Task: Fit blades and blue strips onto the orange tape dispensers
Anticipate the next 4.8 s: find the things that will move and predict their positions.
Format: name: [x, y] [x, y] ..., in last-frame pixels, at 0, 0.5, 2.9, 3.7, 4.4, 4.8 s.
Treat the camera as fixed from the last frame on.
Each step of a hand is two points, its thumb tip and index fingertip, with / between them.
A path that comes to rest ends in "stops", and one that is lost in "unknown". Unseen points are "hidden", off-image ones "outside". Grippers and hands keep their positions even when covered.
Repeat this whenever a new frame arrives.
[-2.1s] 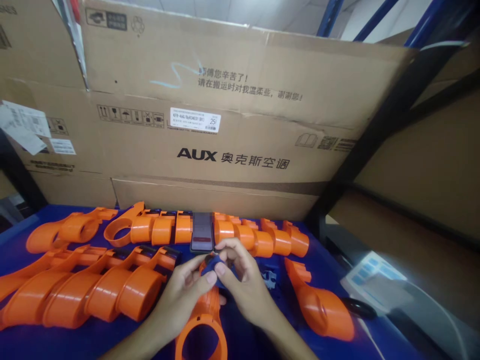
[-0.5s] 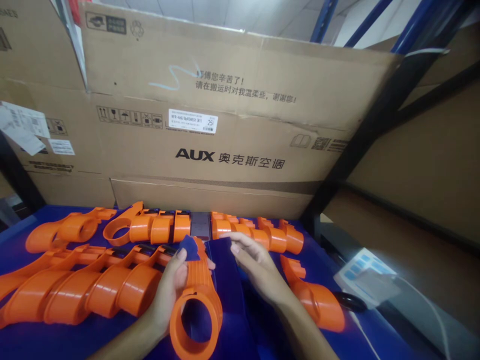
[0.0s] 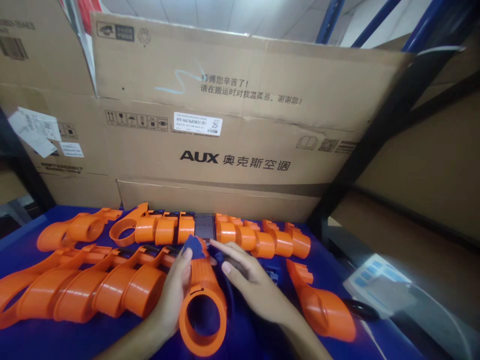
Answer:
orange tape dispenser: [203, 298] [222, 279] [202, 263] [101, 217] [100, 218] [108, 226]
long blue plastic strip: [223, 272] [227, 256] [222, 245] hidden hidden hidden
small blue plastic cap: [192, 248] [201, 263] hidden hidden hidden hidden
left hand: [193, 246]/[212, 242] [204, 264]/[194, 238] [197, 275]/[206, 242] [94, 229]/[116, 201] [91, 231]/[114, 205] [108, 239]/[128, 211]
right hand: [221, 263]/[211, 240] [229, 263]/[224, 241] [250, 244]/[218, 251] [256, 240]/[222, 256] [247, 244]/[219, 258] [246, 244]/[219, 259]

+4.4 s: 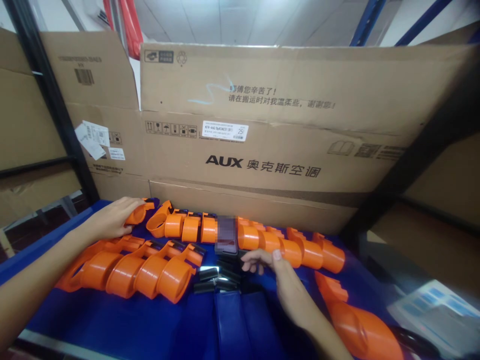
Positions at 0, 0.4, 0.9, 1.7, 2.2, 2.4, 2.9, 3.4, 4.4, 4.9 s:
orange tape dispenser: hidden hidden hidden [197, 229] [239, 287] [227, 283] [213, 286] [212, 285] [219, 296] [224, 297]
thin metal blade: hidden hidden hidden hidden hidden hidden hidden hidden [249, 259] [252, 245]
left hand: [128, 224]/[146, 202] [141, 232]/[157, 209] unknown
right hand: [275, 249]/[244, 261] [273, 248]/[244, 261] [280, 250]/[246, 260] [260, 248]/[246, 246] [261, 242]/[256, 258] [259, 245]/[252, 256] [243, 291]/[243, 295] [255, 277]/[253, 278] [258, 262]/[259, 266] [260, 244]/[257, 248]

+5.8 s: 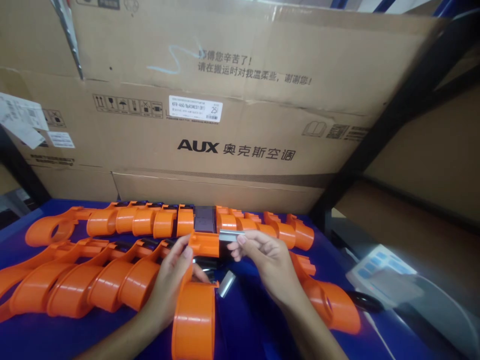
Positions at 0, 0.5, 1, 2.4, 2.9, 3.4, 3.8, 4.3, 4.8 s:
orange tape dispenser: [197, 302] [198, 302] [203, 304] [203, 302] [210, 303] [187, 300] [192, 305] [198, 302] [210, 305]
thin metal blade: [229, 237] [228, 237] [227, 237] [224, 238] [210, 240] [204, 237] [210, 241] [208, 238] hidden
glossy black curved piece: hidden hidden hidden hidden hidden hidden hidden [234, 239] [217, 246]
left hand: [192, 244]/[198, 237] [194, 243]/[202, 246] [200, 246]/[204, 241] [199, 244]/[203, 237] [202, 250]/[204, 239] [191, 242]/[200, 265] [199, 252]/[202, 250] [199, 250]/[198, 238] [209, 260]/[204, 237]
right hand: [238, 236]/[234, 241] [237, 235]/[235, 248] [234, 238]/[233, 250] [233, 239]/[230, 250] [223, 252]/[209, 242] [239, 249]/[233, 251] [236, 258]/[232, 254] [242, 248]/[241, 248] [230, 252]/[224, 244]

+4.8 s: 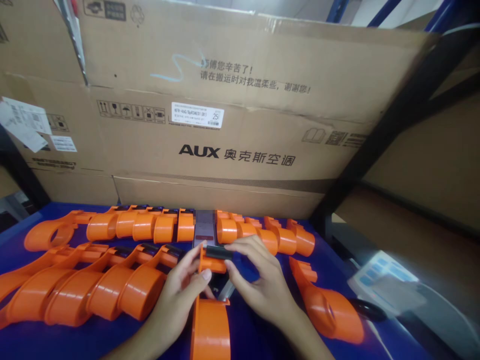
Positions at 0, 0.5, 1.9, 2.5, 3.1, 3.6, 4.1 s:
small blue plastic cap: hidden hidden [238, 244] [233, 251] [225, 258] [221, 256] [220, 256]
glossy black curved piece: [218, 252] [209, 248] [207, 254] [206, 257] [204, 255] stops
left hand: [210, 266]/[205, 242] [205, 262]/[200, 242] [210, 266]/[202, 244] [211, 264]/[205, 248] [209, 262]/[202, 247] [207, 254]/[202, 235] [207, 261]/[200, 245]
right hand: [231, 259]/[225, 251] [233, 251]/[224, 243] [231, 250]/[232, 235] [235, 250]/[229, 234] [228, 266]/[230, 271] [224, 269]/[228, 279] [221, 270]/[225, 279]

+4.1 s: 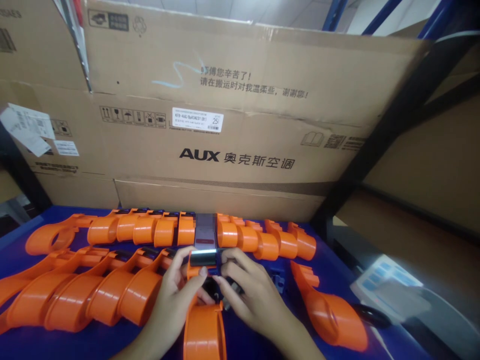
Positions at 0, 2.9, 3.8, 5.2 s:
orange tape dispenser: [204, 318] [206, 324] [228, 294] [198, 264]
long blue plastic strip: hidden [228, 279] [232, 264] [218, 273]
small blue plastic cap: [220, 260] [197, 270] [199, 272] hidden
left hand: [207, 265]/[200, 249] [199, 271]/[207, 253] [205, 276]/[195, 242] [201, 267]/[187, 242]
right hand: [221, 274]/[225, 284] [225, 261]/[234, 265] [229, 271]/[229, 253] [215, 287]/[218, 251]

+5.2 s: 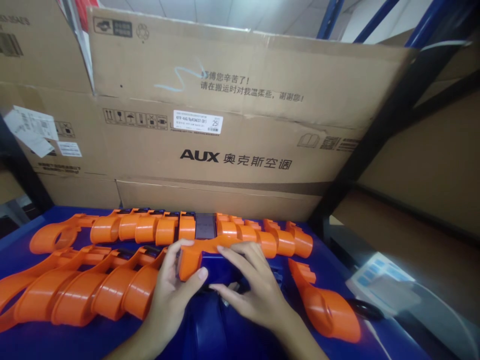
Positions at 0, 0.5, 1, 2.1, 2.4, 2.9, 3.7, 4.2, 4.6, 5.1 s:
orange tape dispenser: [199, 261] [199, 260] [223, 261] [87, 196] [81, 222] [79, 232] stops
orange tape dispenser: [55, 237] [55, 237] [55, 237] [55, 237] [55, 237] [55, 237] [132, 207] [225, 298] [216, 287] [202, 297]
long blue plastic strip: [219, 269] [219, 268] [240, 254] [117, 192] hidden hidden hidden hidden hidden hidden
left hand: [202, 264]/[189, 240] [202, 266]/[188, 245] [212, 294]/[195, 236] [90, 215]/[102, 184] [77, 234]/[101, 205] [79, 226]/[88, 200] [134, 216]/[134, 199] [223, 308]/[223, 255] [215, 250]/[212, 235] [202, 254]/[199, 235]
right hand: [216, 282]/[219, 248] [217, 284]/[218, 246] [233, 261]/[234, 236] [242, 247]/[229, 254] [242, 245]/[230, 254] [241, 249]/[231, 256] [235, 249]/[225, 253] [242, 241]/[241, 261] [244, 241]/[234, 251] [235, 288]/[229, 293]

